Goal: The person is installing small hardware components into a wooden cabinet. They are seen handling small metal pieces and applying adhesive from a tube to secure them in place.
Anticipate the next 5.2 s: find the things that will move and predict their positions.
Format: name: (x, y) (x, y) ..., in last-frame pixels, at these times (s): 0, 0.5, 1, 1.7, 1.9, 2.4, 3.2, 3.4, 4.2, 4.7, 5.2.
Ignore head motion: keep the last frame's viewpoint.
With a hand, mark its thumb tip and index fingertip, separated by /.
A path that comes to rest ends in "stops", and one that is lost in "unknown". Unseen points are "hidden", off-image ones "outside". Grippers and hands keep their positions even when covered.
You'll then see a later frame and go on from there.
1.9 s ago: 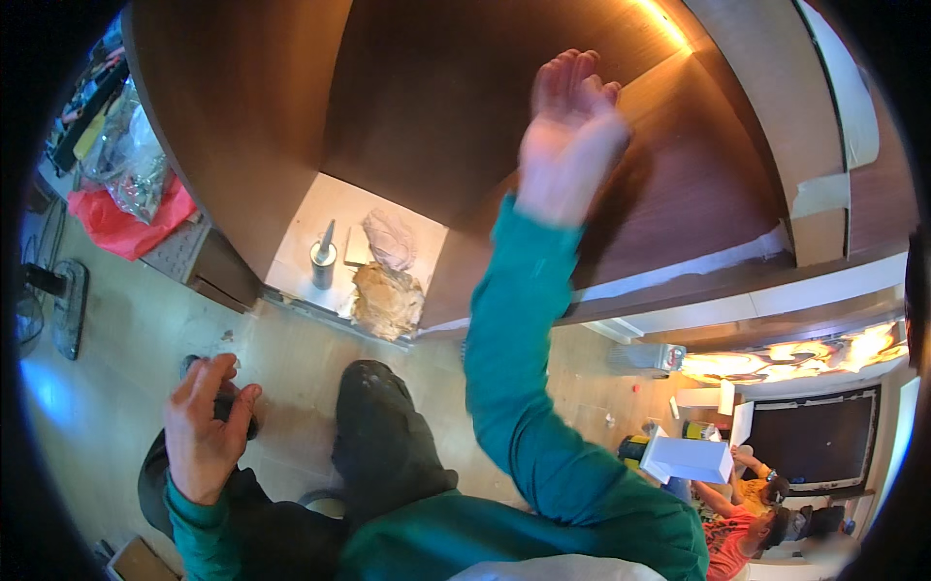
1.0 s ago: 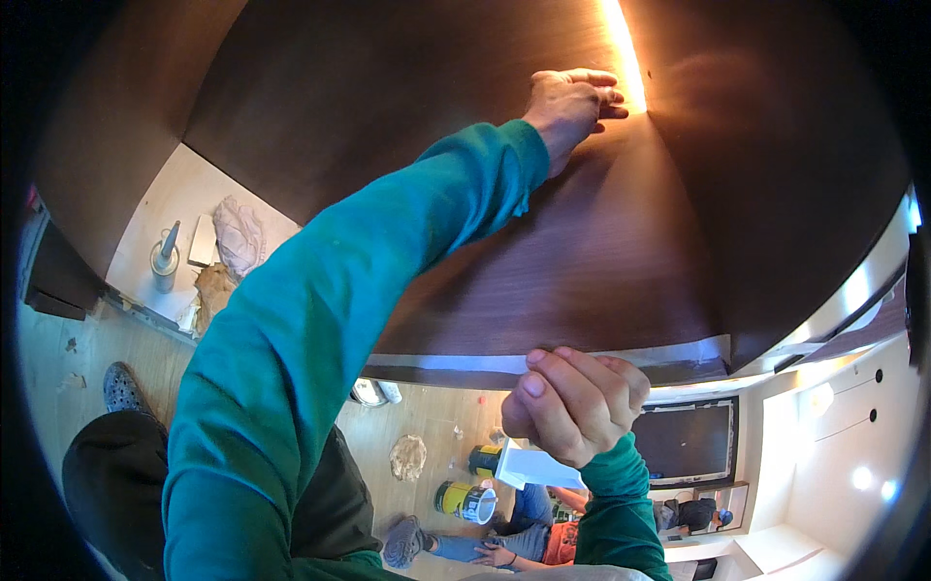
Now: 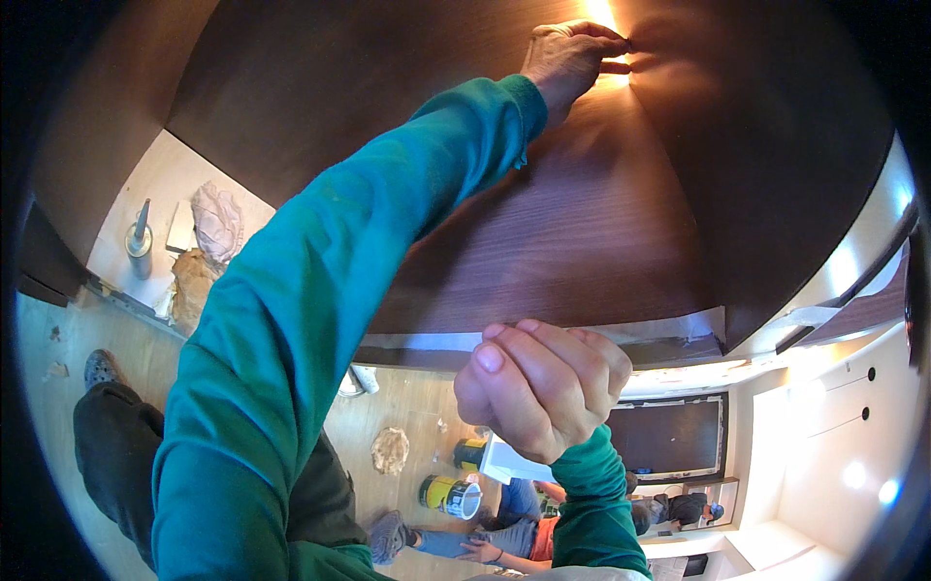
left hand: (623, 43)/(627, 43) (627, 45)/(621, 46) (621, 43)/(624, 38) (611, 29)/(623, 36) (616, 34)/(628, 39) (620, 21)/(619, 24) (616, 33)/(627, 39) (620, 39)/(632, 46) (617, 59)/(625, 47) (611, 40)/(619, 34) (621, 36)/(620, 37)
right hand: (470, 347)/(474, 348) (467, 359)/(471, 350) (494, 360)/(470, 363) (467, 357)/(468, 356) (469, 359)/(470, 359) (457, 364)/(461, 361) (463, 354)/(469, 347) (470, 355)/(466, 350) (467, 352)/(468, 354) (474, 350)/(469, 352) (463, 361)/(462, 356)

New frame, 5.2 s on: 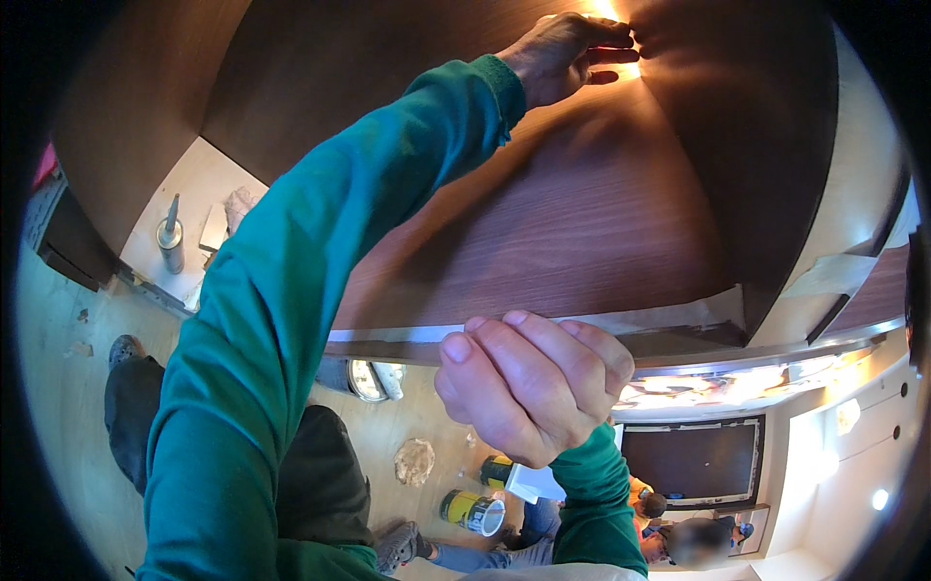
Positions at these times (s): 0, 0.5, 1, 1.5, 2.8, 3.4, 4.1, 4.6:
left hand: (627, 28)/(628, 31) (528, 43)/(536, 48) (572, 68)/(630, 92) outside/(752, 65) (137, 305)/(133, 287) unknown
right hand: (455, 350)/(447, 341) (456, 364)/(451, 356) (454, 372)/(448, 370) (460, 348)/(486, 345) (173, 319)/(182, 297) (605, 51)/(586, 2) (684, 205)/(705, 156) (705, 96)/(710, 46)

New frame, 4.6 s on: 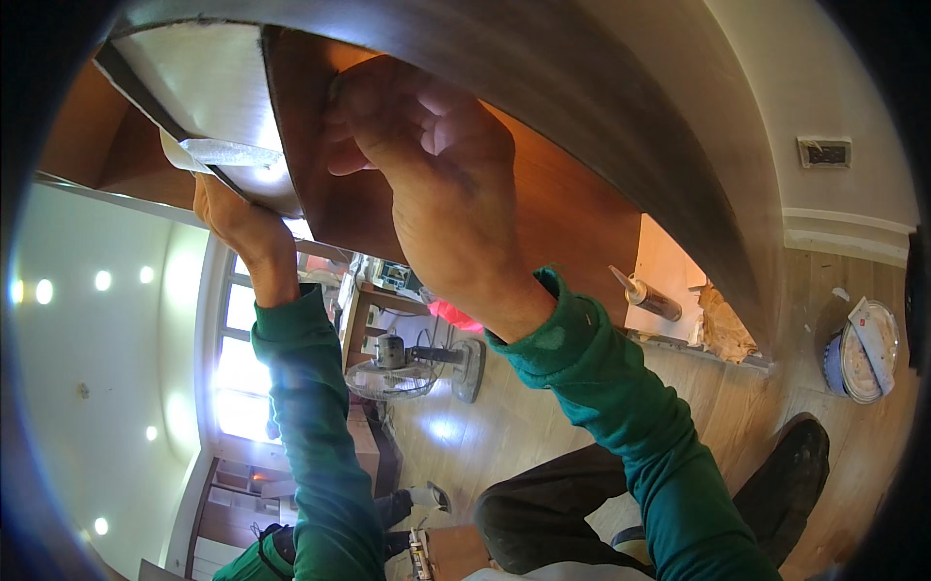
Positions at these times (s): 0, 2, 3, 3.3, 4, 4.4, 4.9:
left hand: (214, 159)/(245, 146) (220, 167)/(245, 148) (212, 152)/(257, 137) (223, 154)/(247, 131) (221, 153)/(240, 131) (214, 151)/(245, 127) (214, 147)/(227, 118)
right hand: (366, 86)/(352, 67) (346, 166)/(342, 139) (347, 170)/(382, 92) (344, 172)/(386, 92) (409, 163)/(428, 97) (359, 188)/(408, 84) (392, 186)/(408, 116)

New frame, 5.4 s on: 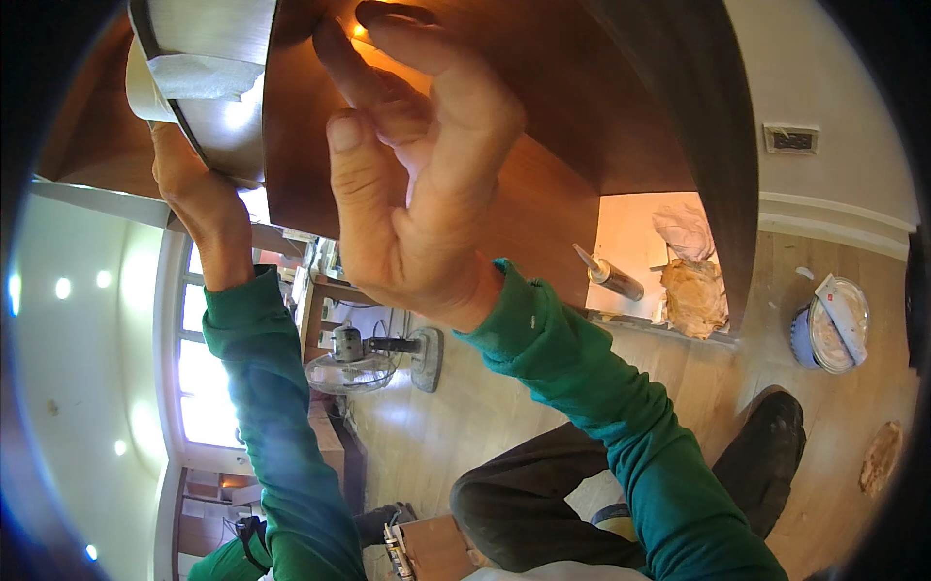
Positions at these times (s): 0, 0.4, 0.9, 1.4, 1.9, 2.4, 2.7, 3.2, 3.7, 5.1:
paint can with white lid: (614, 523) (614, 523) hidden hidden hidden hidden (578, 517) (537, 433) (508, 427) (508, 427)
left hand: (164, 114)/(183, 85) (116, 166)/(167, 104) (413, 452)/(416, 438) (606, 573)/(616, 573) (618, 505)/(639, 495) (594, 508)/(618, 494) (602, 504)/(628, 487) (543, 450)/(572, 434) (626, 350)/(628, 347) (548, 355)/(552, 344)
right hand: (351, 121)/(375, 36) (545, 272)/(537, 239) (694, 241)/(633, 250) (687, 174)/(641, 180) (677, 174)/(647, 183) (681, 182)/(657, 196) (665, 191)/(635, 210) (677, 178)/(640, 191) (714, 151)/(685, 134) (705, 189)/(670, 185)

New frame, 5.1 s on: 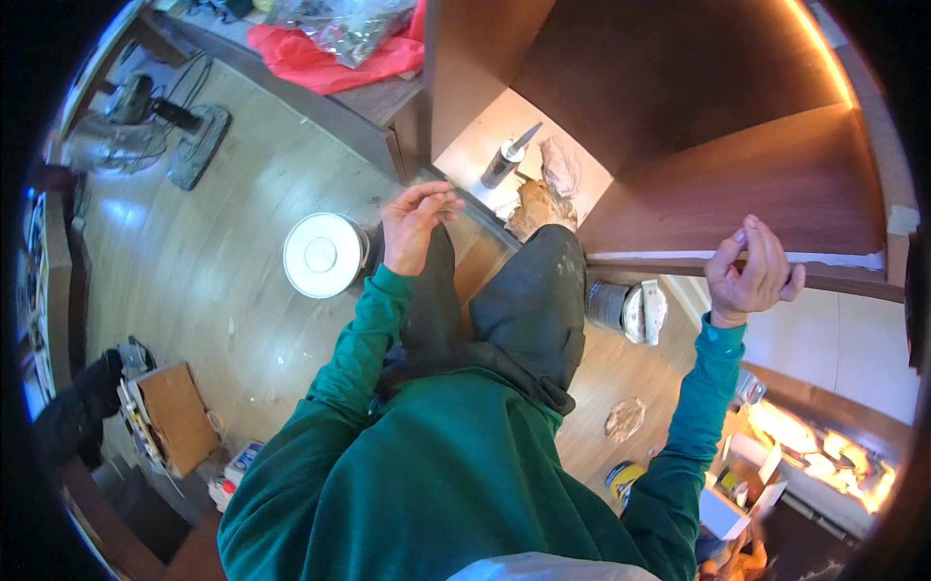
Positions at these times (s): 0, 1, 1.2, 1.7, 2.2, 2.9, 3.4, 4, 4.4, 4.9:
clear plastic container of small hardware: hidden outside outside outside outside outside (340, 85) (416, 258) (417, 280) (392, 299)
left hand: (439, 194)/(448, 185) (441, 232)/(450, 222) (435, 236)/(446, 231) (380, 231)/(381, 217) (285, 146)/(296, 138) outside (343, 65)/(339, 38) (426, 266)/(398, 224) (411, 288)/(395, 255) (369, 315)/(373, 295)
right hand: (748, 231)/(750, 220) (738, 234)/(742, 224) (672, 266)/(684, 259) (552, 231)/(550, 221) (560, 255)/(560, 250) (554, 257)/(554, 247) (452, 153)/(410, 146) (477, 216)/(424, 227) (425, 270)/(418, 250) (420, 285)/(419, 262)

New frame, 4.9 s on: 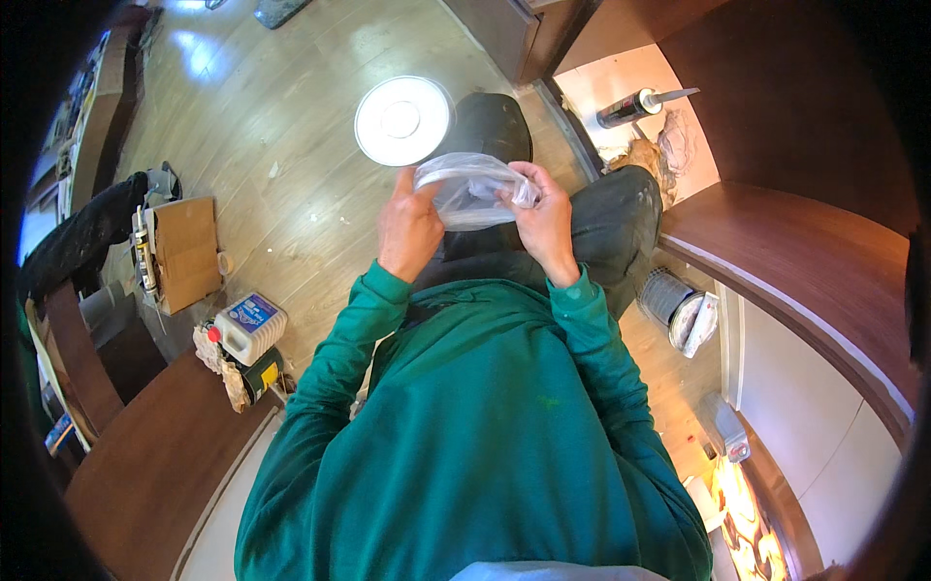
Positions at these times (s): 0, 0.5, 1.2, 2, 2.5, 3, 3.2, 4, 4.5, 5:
left hand: (434, 200)/(447, 180) (452, 204)/(463, 193) (469, 199)/(471, 191) (457, 192)/(461, 183) (470, 190)/(469, 179) (470, 190)/(470, 181) (469, 189)/(466, 185) (462, 194)/(469, 183) (473, 198)/(473, 183) (469, 186)/(471, 177)
right hand: (502, 190)/(511, 166) (495, 209)/(487, 193) (494, 202)/(495, 175) (495, 200)/(497, 177) (491, 182)/(495, 165) (492, 183)/(493, 170) (497, 184)/(495, 172) (490, 178)/(501, 171) (498, 190)/(503, 167) (500, 191)/(504, 167)

